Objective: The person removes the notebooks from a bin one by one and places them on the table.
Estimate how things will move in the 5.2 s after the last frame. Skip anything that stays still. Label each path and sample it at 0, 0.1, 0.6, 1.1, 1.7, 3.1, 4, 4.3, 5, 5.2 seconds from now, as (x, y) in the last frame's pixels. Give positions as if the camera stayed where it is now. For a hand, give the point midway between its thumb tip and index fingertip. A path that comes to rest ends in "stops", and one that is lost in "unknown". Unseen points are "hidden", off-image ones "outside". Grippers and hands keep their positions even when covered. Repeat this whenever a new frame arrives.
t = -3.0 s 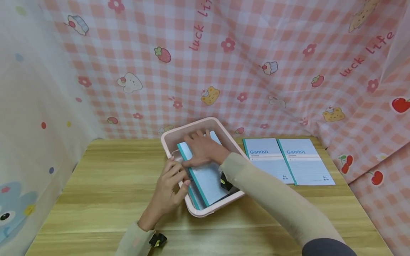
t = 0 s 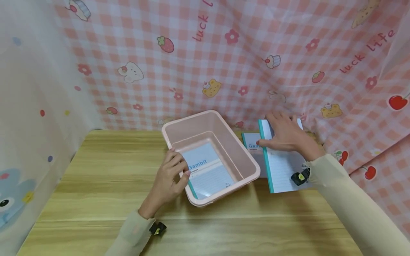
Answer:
light blue Gambit notebook with teal spine: (286, 155) (287, 161) (285, 188) (285, 204) (286, 212) (285, 219) stops
right hand: (257, 131) (258, 136) (255, 161) (254, 178) (252, 186) (252, 140) (217, 123) (203, 126) (185, 135) (185, 139)

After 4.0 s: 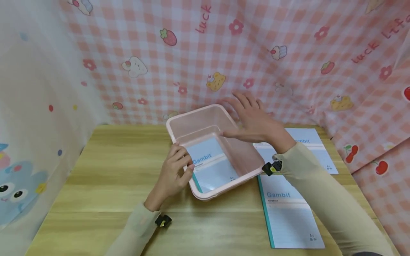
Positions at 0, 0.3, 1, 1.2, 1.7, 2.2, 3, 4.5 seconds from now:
light blue Gambit notebook with teal spine: (210, 164) (210, 164) (210, 164) (210, 164) (210, 164) (209, 168) (208, 166) (212, 154)
right hand: (220, 117) (206, 121) (189, 130) (189, 134) (187, 143) (188, 151) (187, 150) (187, 133)

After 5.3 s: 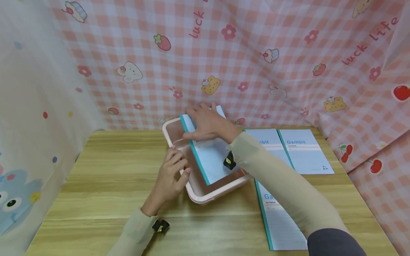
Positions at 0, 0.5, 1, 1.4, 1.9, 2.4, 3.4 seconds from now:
light blue Gambit notebook with teal spine: (211, 145) (217, 138) (238, 135) (269, 139) (298, 157) (321, 174) (333, 208)
right hand: (185, 126) (186, 113) (206, 108) (235, 110) (263, 129) (286, 144) (296, 178)

